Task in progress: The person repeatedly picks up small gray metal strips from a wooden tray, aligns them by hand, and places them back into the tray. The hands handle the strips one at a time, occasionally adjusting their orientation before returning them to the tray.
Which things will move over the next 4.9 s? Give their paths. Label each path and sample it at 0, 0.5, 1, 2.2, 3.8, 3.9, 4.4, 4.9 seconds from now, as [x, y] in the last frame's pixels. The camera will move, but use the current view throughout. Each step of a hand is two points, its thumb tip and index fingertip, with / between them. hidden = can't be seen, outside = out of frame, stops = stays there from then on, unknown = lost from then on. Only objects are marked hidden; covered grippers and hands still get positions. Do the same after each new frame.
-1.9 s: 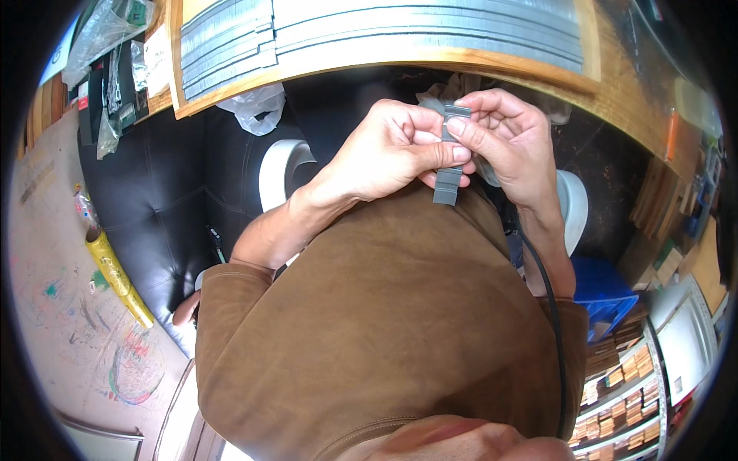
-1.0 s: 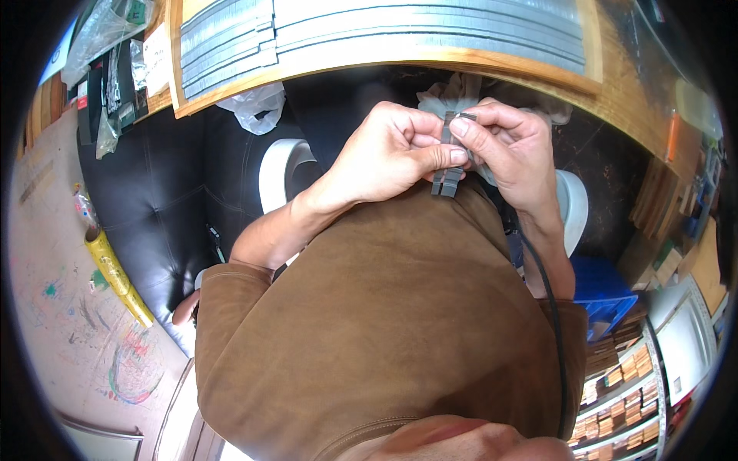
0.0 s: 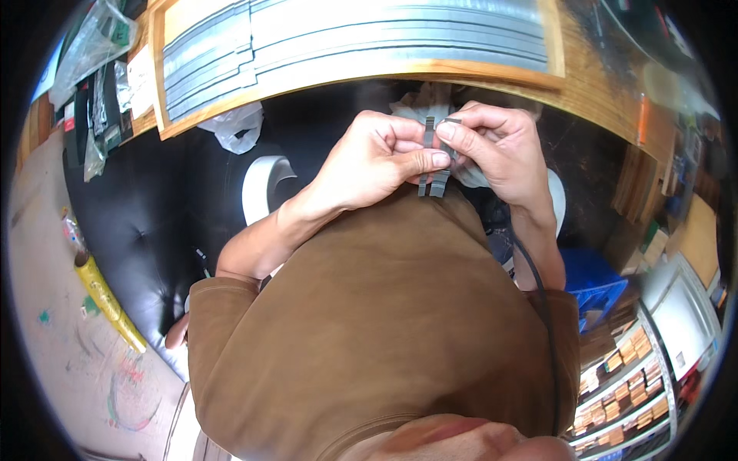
bundle of thin gray metal strips: [438, 157] [433, 160] [430, 134] [425, 157] [429, 154] [429, 154] [613, 102] [425, 153]
left hand: [447, 157]/[453, 152] [442, 157]/[447, 154] [442, 123]/[450, 125] [438, 155]/[444, 151] [440, 154]/[446, 148] [440, 152]/[445, 148] [437, 137]/[443, 130] [438, 154]/[444, 150]
right hand: [448, 126]/[441, 130] [431, 130]/[424, 128] [430, 102]/[426, 114] [425, 128]/[418, 106] [433, 120]/[426, 119] [437, 120]/[429, 119] [642, 86]/[631, 73] [431, 123]/[423, 122]

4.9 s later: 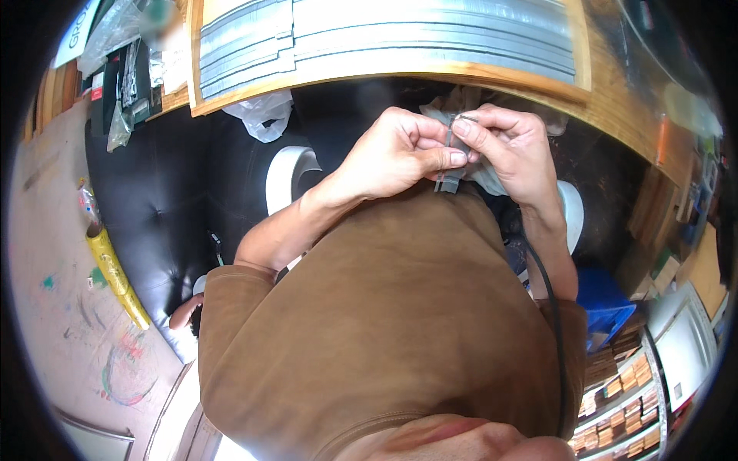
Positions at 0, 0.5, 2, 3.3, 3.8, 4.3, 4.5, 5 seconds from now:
bundle of thin gray metal strips: [453, 154] [459, 144] [451, 132] outside [448, 160] [448, 140] [444, 150] [446, 155]
left hand: [465, 156]/[471, 154] [472, 146]/[477, 144] [463, 125]/[469, 125] outside [460, 154]/[468, 156] [459, 131]/[466, 135] [457, 144]/[466, 145] [458, 147]/[468, 144]
right hand: [461, 126]/[453, 124] [462, 108]/[451, 105] [455, 106]/[444, 103] outside [453, 137]/[441, 128] [451, 113]/[439, 106] [445, 122]/[434, 107] [446, 122]/[435, 116]

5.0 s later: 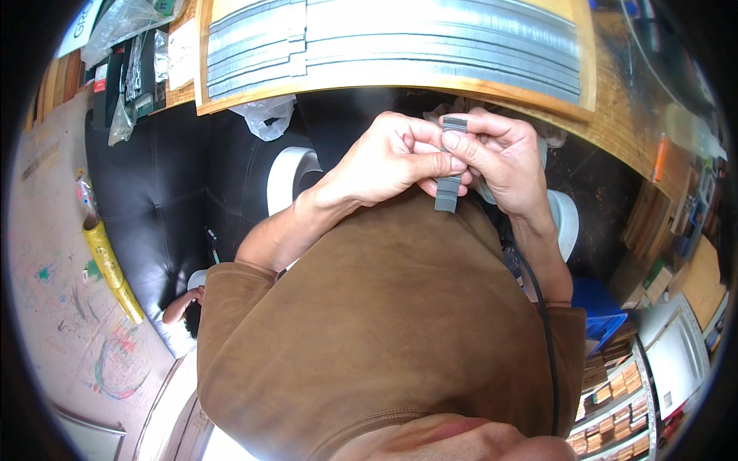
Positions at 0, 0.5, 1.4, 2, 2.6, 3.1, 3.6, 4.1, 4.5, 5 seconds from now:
bundle of thin gray metal strips: [450, 166] [447, 167] [461, 93] [469, 20] outside outside outside hidden outside outside
left hand: [462, 159]/[471, 156] [461, 159]/[469, 157] [469, 151]/[501, 121] [479, 8]/[490, 5] outside unknown
right hand: [452, 133]/[441, 126] [450, 134]/[437, 127] [470, 157]/[482, 125] outside outside unknown

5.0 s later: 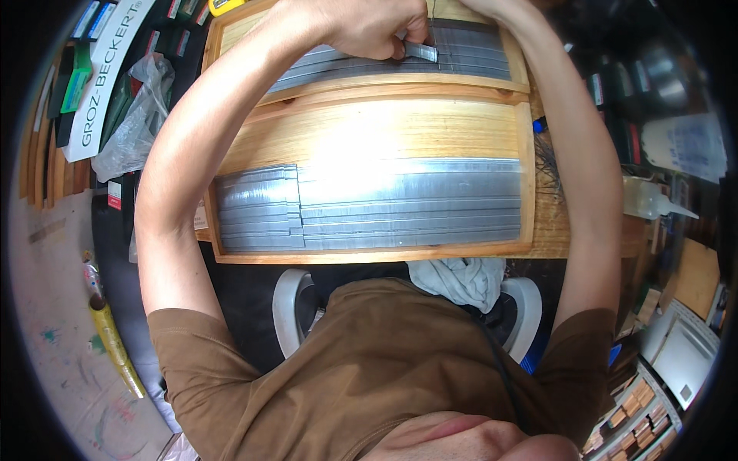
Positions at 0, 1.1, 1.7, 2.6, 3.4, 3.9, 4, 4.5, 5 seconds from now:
bundle of thin gray metal strips: [417, 51] [417, 46] [411, 50] [412, 63] [387, 55] [400, 30] [405, 30] [408, 31] [406, 22]
left hand: [392, 50]/[395, 49] [393, 45]/[399, 45] [386, 48]/[392, 48] [382, 61]/[388, 62] [368, 59]/[368, 60] [416, 13]/[427, 17] [421, 13]/[432, 18] [424, 8]/[434, 16] outside/[402, 4]
right hand: outside outside outside [435, 8]/[444, 12] [483, 45]/[482, 50] outside/[424, 11] outside/[427, 13] outside/[427, 8] outside

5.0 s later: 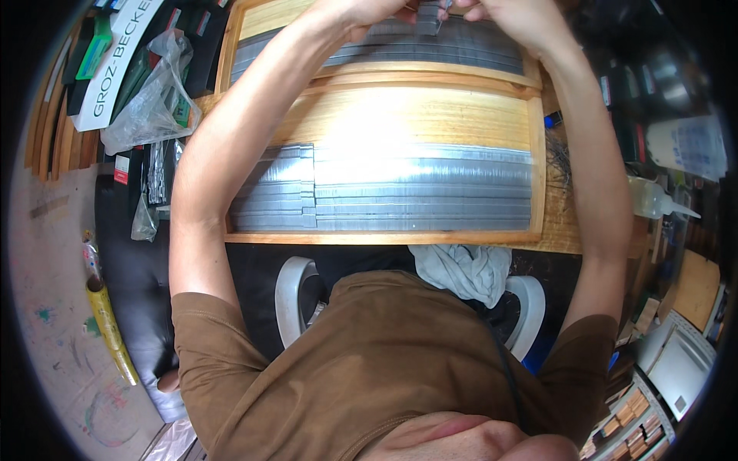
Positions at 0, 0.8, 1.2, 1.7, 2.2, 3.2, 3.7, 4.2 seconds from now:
bundle of thin gray metal strips: [429, 15] [437, 34] [435, 34] [435, 35] [436, 26] [418, 7] [426, 13] outside
left hand: outside [413, 32]/[418, 35] [410, 32]/[419, 36] [410, 33]/[419, 34] [410, 32]/[415, 34] outside outside outside

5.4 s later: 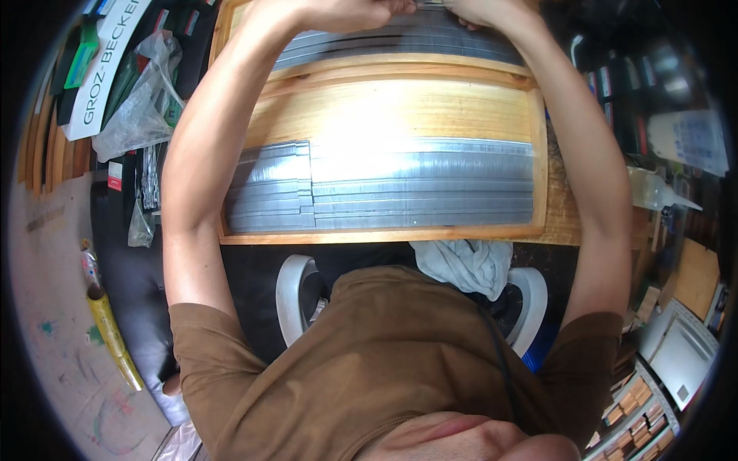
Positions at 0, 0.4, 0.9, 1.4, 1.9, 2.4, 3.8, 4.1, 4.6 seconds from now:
bundle of thin gray metal strips: [424, 6] [331, 38] [314, 48] [310, 50] [293, 37] [320, 38] [448, 35] stops
left hand: [403, 6]/[405, 3] [351, 23]/[360, 21] [324, 36]/[336, 26] [316, 34]/[332, 27] [281, 15]/[296, 11] [333, 15]/[346, 13] [422, 28]/[422, 28] stops
right hand: outside/[471, 5] [478, 4]/[472, 7] [468, 49]/[467, 29] [491, 26]/[488, 32] [369, 17]/[374, 24] outside/[335, 12] outside stops

